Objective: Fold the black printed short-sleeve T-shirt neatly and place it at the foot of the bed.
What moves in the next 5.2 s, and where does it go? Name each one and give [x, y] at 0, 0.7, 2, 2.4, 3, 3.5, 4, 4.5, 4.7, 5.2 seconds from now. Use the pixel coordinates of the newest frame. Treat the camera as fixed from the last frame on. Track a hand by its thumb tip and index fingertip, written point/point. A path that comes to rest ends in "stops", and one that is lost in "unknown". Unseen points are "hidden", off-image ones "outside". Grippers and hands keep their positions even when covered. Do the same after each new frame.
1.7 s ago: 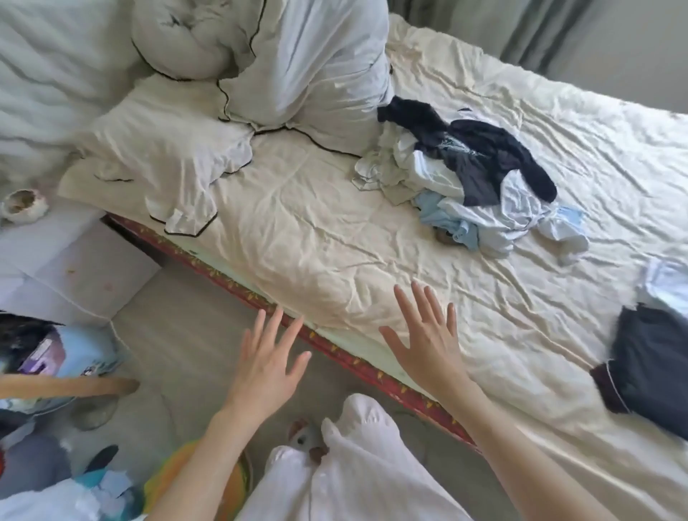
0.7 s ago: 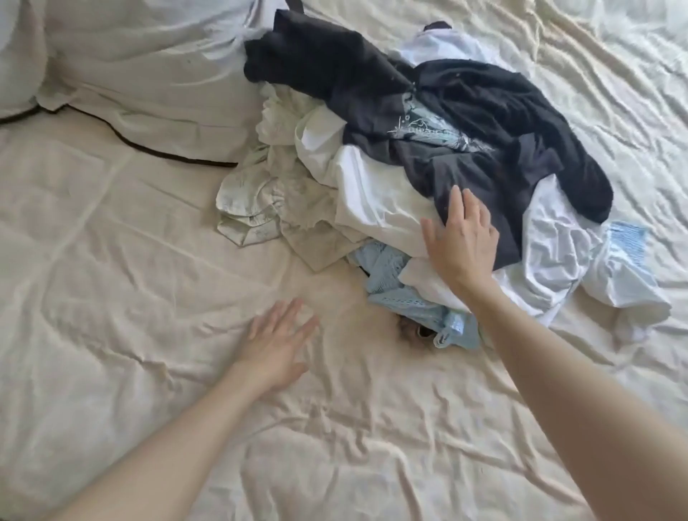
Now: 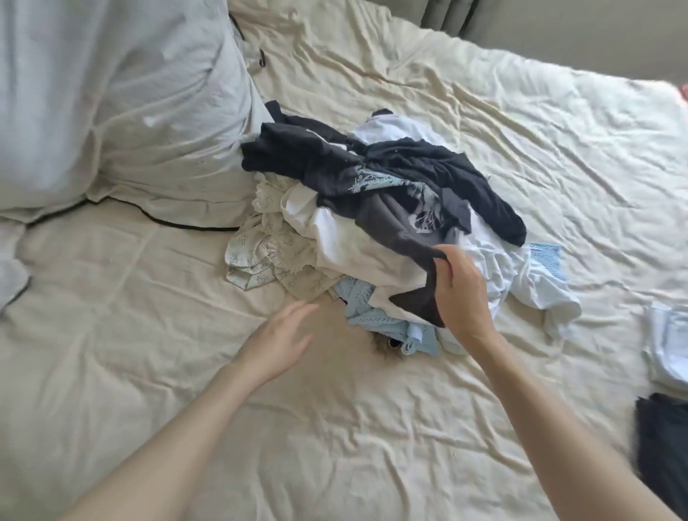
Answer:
black printed T-shirt: [382, 204] [368, 384] outside hidden outside outside hidden hidden hidden hidden
left hand: [311, 331]/[316, 298] [172, 423]/[222, 387] unknown

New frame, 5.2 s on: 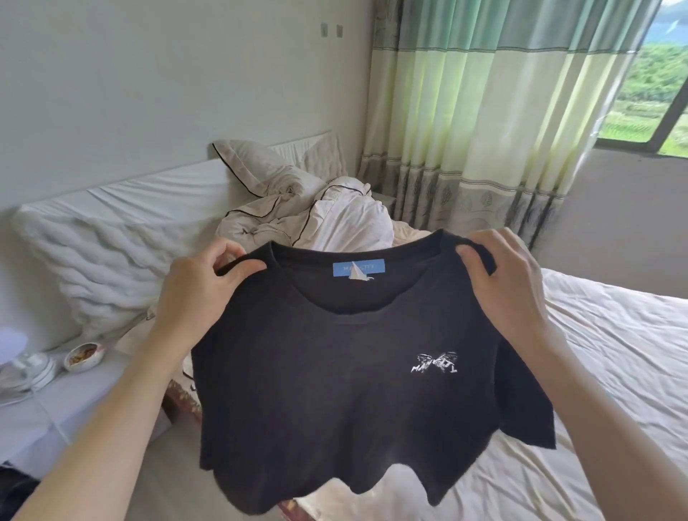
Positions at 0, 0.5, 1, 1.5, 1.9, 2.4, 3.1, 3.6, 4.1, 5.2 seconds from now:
black printed T-shirt: [355, 376] [350, 394] [336, 385] [333, 396] [331, 404] [338, 397] [324, 383] [319, 376] [336, 399] [331, 397]
left hand: [263, 261]/[244, 262] [288, 274]/[271, 276] [298, 302]/[287, 305] [305, 318]/[296, 322] [306, 329]/[297, 332] [264, 349]/[261, 341] [234, 336]/[237, 333] [272, 320]/[273, 316] [280, 388]/[279, 375] [268, 390]/[266, 388]
right hand: [463, 244]/[461, 244] [413, 258]/[417, 259] [367, 295]/[371, 297] [362, 318]/[364, 321] [362, 327]/[366, 328] [315, 365]/[317, 354] [269, 380]/[277, 365] [284, 382]/[290, 368] [309, 378]/[306, 385] [283, 388]/[285, 377]

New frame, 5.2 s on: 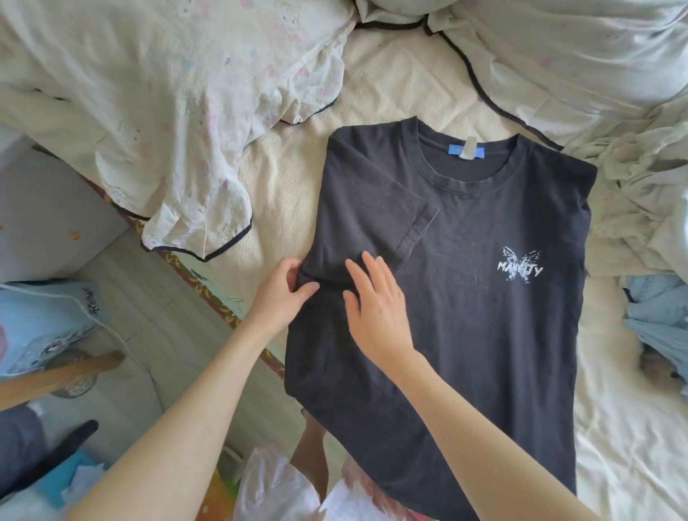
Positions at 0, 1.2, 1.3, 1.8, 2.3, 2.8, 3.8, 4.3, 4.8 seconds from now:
black printed T-shirt: [441, 317] [437, 322] [437, 324] [430, 319] [472, 325] [491, 318] [466, 321] [474, 305] [471, 298]
left hand: [315, 278]/[309, 268] [302, 363]/[291, 333] [342, 365]/[337, 331] [462, 350]/[470, 303] [477, 325]/[494, 271] [475, 325]/[492, 272] [524, 203]/[501, 205] [585, 183]/[573, 164] [591, 178]/[577, 166]
right hand: [350, 291]/[352, 259] [407, 389]/[412, 353] [443, 386]/[450, 353] [583, 301]/[565, 311] [623, 277]/[638, 267] [658, 261]/[666, 265] [565, 319]/[554, 315] [581, 286]/[574, 283] [574, 287]/[558, 285]

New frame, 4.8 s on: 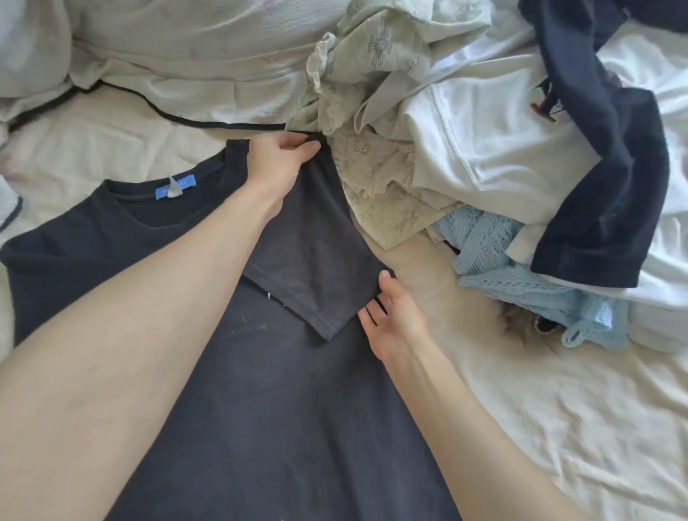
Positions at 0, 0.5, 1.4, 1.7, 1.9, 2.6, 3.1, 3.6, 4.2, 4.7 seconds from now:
black printed T-shirt: [242, 349] [228, 350] [233, 380] [233, 380] [233, 380] [237, 401] [216, 429] [204, 467] outside outside
left hand: [319, 142]/[310, 135] [263, 203]/[256, 202] [270, 310]/[269, 270] [244, 450]/[247, 408] [190, 499]/[184, 454] outside outside outside outside outside
right hand: [374, 272]/[375, 272] [315, 315]/[317, 310] [332, 328]/[332, 287] [309, 453]/[310, 405] [282, 510]/[286, 456] outside/[252, 497] outside outside outside outside/[500, 491]

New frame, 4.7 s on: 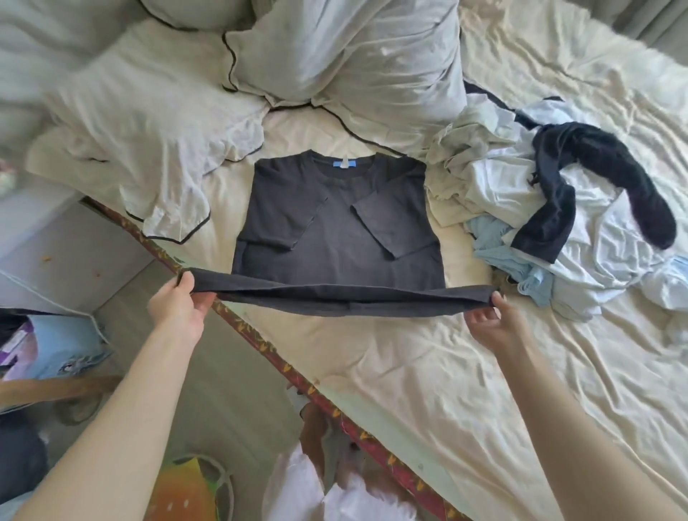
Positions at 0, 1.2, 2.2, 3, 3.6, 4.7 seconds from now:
black printed T-shirt: [339, 242] [337, 210] [338, 204] [338, 204] [338, 209] [381, 213]
left hand: [193, 275]/[191, 271] [250, 156]/[249, 155] [312, 252]/[316, 244] [239, 246]/[227, 238] [235, 239]/[237, 241] [371, 270]/[380, 253]
right hand: [486, 294]/[481, 289] [431, 164]/[431, 164] [381, 269]/[380, 251] [332, 279]/[332, 255] [319, 281]/[322, 259] [438, 238]/[440, 240]

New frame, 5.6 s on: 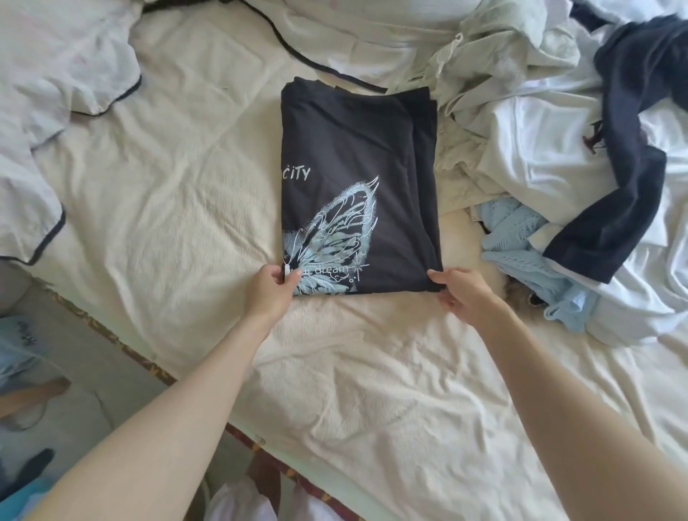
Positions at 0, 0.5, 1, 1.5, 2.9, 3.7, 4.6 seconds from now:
black printed T-shirt: [360, 193] [350, 250] [343, 328] [346, 276] [344, 277] [379, 430] outside
left hand: [300, 268]/[290, 275] [279, 343]/[268, 340] [258, 407]/[259, 406] [268, 234]/[270, 244] [282, 266]/[276, 255] [293, 431]/[290, 410] outside
right hand: [426, 277]/[437, 280] [423, 348]/[426, 347] [425, 424]/[426, 431] [436, 253]/[442, 264] [407, 282]/[425, 261] outside/[520, 503] outside

